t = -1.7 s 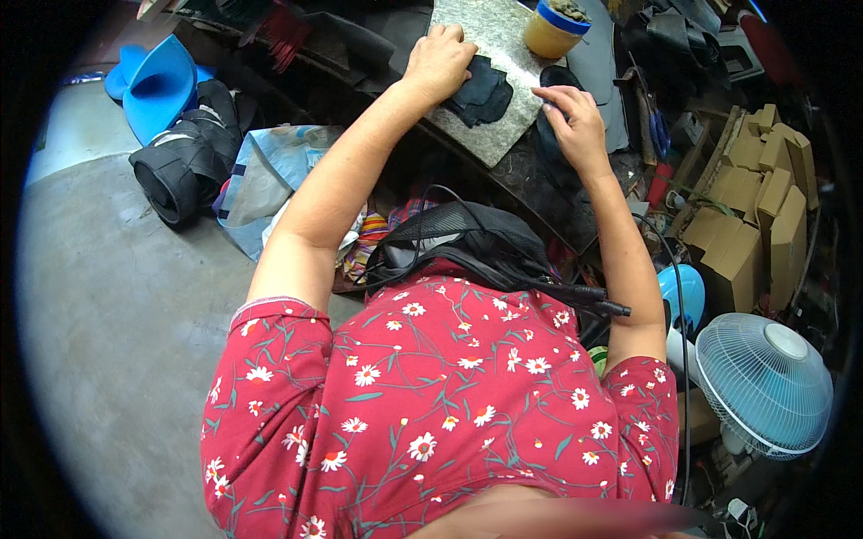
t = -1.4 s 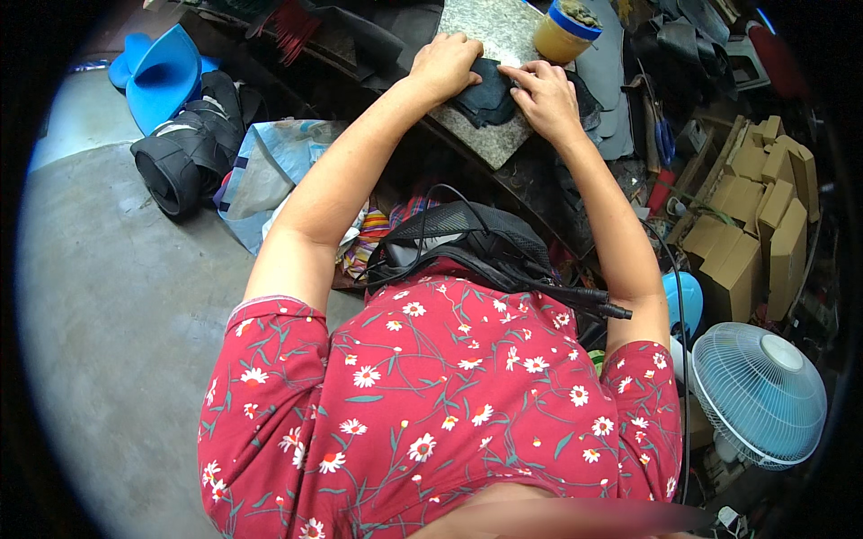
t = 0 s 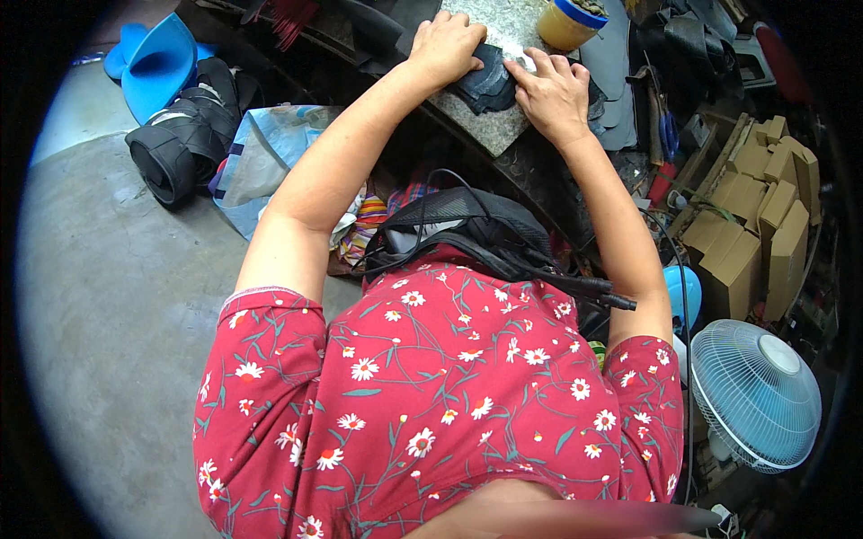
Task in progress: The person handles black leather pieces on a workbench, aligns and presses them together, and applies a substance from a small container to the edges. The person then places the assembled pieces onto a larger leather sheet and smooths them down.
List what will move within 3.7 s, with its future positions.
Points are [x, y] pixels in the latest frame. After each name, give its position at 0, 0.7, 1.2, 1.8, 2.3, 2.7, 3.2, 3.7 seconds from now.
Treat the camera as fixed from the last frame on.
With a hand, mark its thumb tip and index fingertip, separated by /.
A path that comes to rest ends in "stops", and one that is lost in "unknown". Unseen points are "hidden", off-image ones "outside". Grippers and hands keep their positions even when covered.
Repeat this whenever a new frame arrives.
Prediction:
small black leather piece: [485, 81] [490, 81] [575, 73] [569, 66] stops
left hand: [479, 60]/[480, 35] [476, 60]/[477, 43] [569, 60]/[573, 51] [574, 1]/outside [577, 12]/outside [480, 78]/[488, 60] [480, 76]/[491, 56] [480, 76]/[490, 54]
right hand: [522, 87]/[508, 64] [519, 119]/[506, 107] [629, 100]/[630, 76] [616, 54]/[606, 29] [604, 51]/[594, 31] [528, 97]/[518, 66] [510, 104]/[505, 74] [492, 139]/[479, 117]

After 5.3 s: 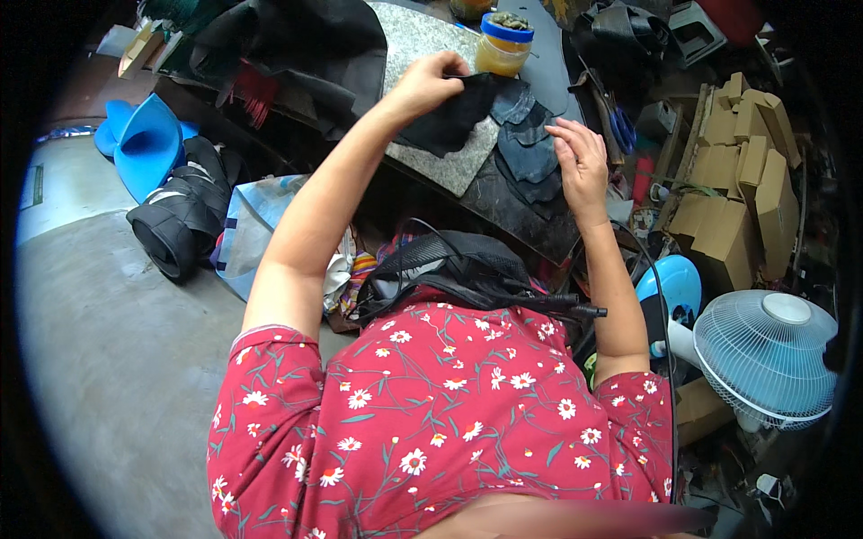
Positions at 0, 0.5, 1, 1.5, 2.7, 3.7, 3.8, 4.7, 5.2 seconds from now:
blue jar lid: [507, 27] [506, 26] [497, 13] [510, 35] hidden hidden hidden hidden [454, 10]
jar of yellow glue: [500, 54] [500, 54] [500, 54] [505, 57] [456, 35] stops
small black leather piece: [467, 100] [476, 80] stops
left hand: [457, 85]/[462, 75] [503, 42]/[487, 8] [488, 19]/[480, 10] [514, 58]/[505, 17] [437, 128]/[440, 105] stops
right hand: [552, 141]/[547, 130] [536, 90]/[542, 67] [483, 68]/[502, 45] [526, 96]/[541, 80] [471, 147]/[460, 126] [475, 175]/[462, 151] [471, 178]/[460, 153] [464, 155]/[471, 117] [464, 131]/[465, 105]

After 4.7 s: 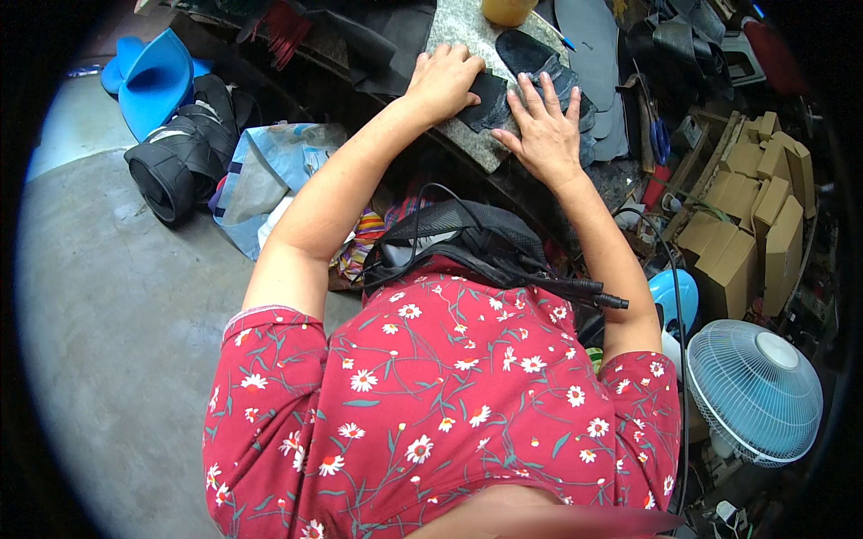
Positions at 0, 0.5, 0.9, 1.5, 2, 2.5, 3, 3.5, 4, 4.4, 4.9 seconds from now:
small black leather piece: [485, 102] [485, 103] [485, 105] [503, 46] [492, 44] stops
small black leather piece: hidden hidden hidden [463, 95] [463, 95] [463, 95] [481, 99] stops
left hand: [474, 97]/[481, 68] [473, 98]/[480, 69] [474, 92]/[480, 77] [493, 19]/outside outside outside [469, 96]/[475, 77] stops
right hand: [498, 130]/[511, 93] [503, 105]/[508, 79] [525, 128]/[526, 119] [584, 134]/[584, 119] [565, 41]/[555, 15] [540, 3]/outside [534, 104]/[517, 84] [501, 103]/[490, 75] [502, 101]/[490, 76] [484, 144]/[473, 123] [502, 122]/[497, 99]

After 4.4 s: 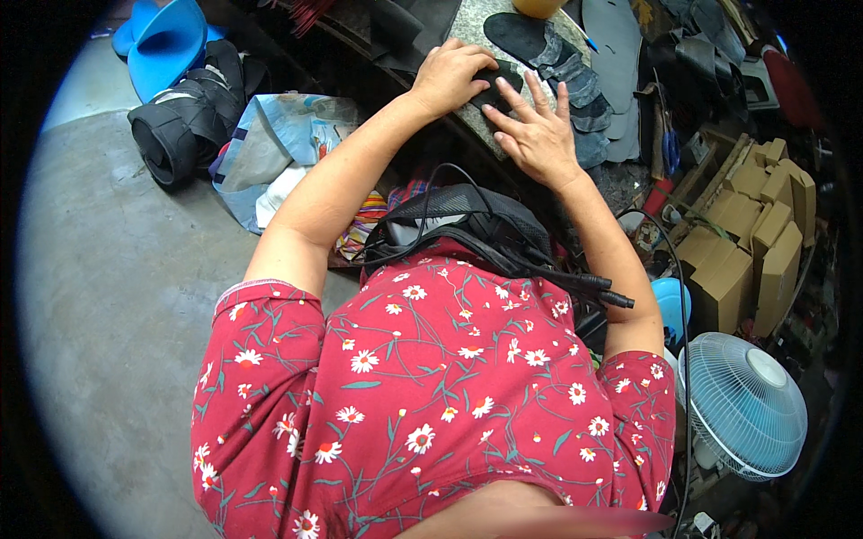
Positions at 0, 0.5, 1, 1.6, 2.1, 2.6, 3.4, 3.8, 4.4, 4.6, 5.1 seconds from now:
large black leather sheet: [409, 30] [409, 30] [409, 30] [409, 30] [409, 30] outside outside [381, 22] outside [426, 0] [412, 19]
small black leather piece: [496, 86] [496, 88] [493, 85] [494, 89] [503, 42] stops
left hand: [485, 84]/[493, 65] [484, 84]/[493, 65] [482, 82]/[488, 53] [482, 83]/[491, 58] [493, 2]/outside [372, 8]/outside [370, 32]/outside [363, 83]/[372, 57] [378, 10]/[394, 7] outside [359, 1]/outside
right hand: [499, 132]/[490, 110] [518, 113]/[516, 89] [494, 132]/[498, 113] [504, 109]/[512, 81] [569, 133]/[574, 109] [559, 112]/[570, 75] [530, 56]/[537, 40] [521, 83]/[552, 43] [533, 34]/outside [539, 36]/[558, 3] [527, 37]/outside

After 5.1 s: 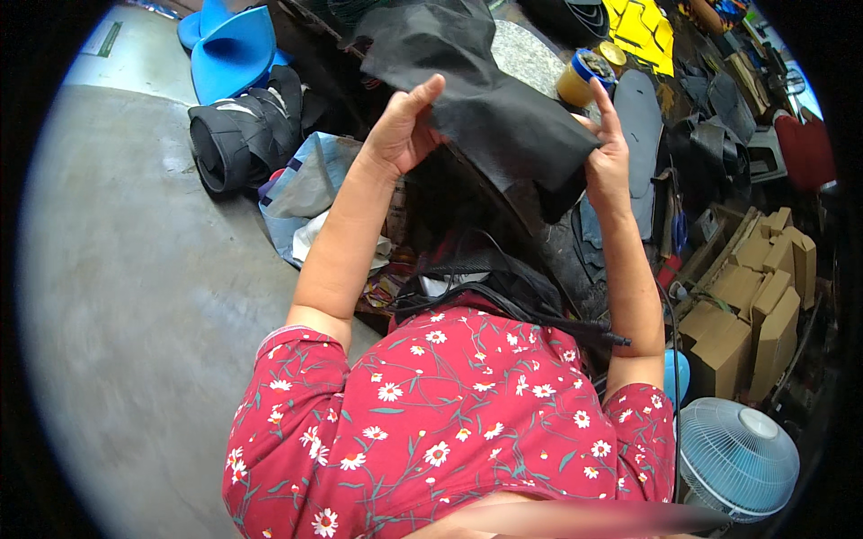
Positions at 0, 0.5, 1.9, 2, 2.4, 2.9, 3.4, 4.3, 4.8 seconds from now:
large black leather sheet: [485, 105] [437, 106] [362, 110] [362, 110] [367, 112] [465, 55] [472, 151] [497, 144] [474, 125]
small black leather piece: [544, 119] [544, 119] [545, 119] [543, 118] [560, 106] [566, 98] stops
left hand: [440, 75]/[448, 70] [319, 40]/outside [272, 109]/[249, 73] [276, 111]/[249, 71] [280, 113]/[255, 74] [408, 80]/[425, 39] [467, 229]/[465, 200] [460, 109]/[442, 74] [410, 105]/[386, 92]
right hand: [567, 128]/[593, 81] [611, 139]/[637, 114] [557, 118]/[584, 72] [556, 120]/[579, 72] [562, 112]/[598, 71] [594, 111]/[641, 87] [553, 146]/[592, 101] [561, 140]/[584, 90] [550, 98]/[573, 52]

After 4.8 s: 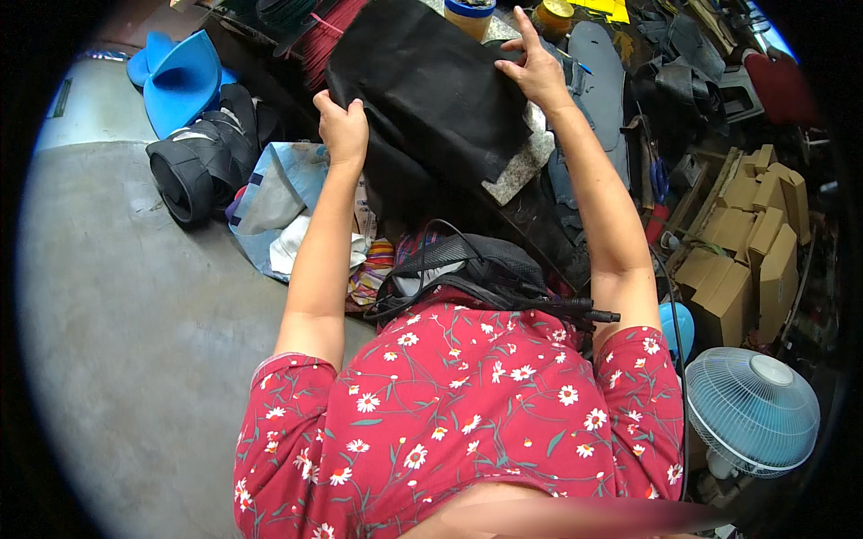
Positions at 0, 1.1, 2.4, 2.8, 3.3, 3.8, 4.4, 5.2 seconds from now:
blue jar lid: [471, 4] [466, 2] [558, 10] stops
large black leather sheet: [425, 105] [443, 103] [442, 108] [442, 109] [442, 109] [446, 106] [451, 113] [439, 115]
small black leather piece: [510, 59] [510, 59] [510, 59] [510, 59] [507, 56] [524, 48] [521, 39] [521, 39]
left hand: [356, 98]/[330, 90] [453, 86]/[445, 47] [453, 88]/[463, 55] [452, 82]/[470, 50] [453, 81]/[463, 59] [455, 74]/[459, 57] [467, 106]/[466, 74] [457, 124]/[458, 85]
right hand: [500, 64]/[515, 12] [453, 20]/outside [462, 7]/outside [513, 10]/outside [514, 75]/[528, 39] [527, 85]/[555, 42] [531, 99]/[548, 47] [488, 100]/[506, 63]

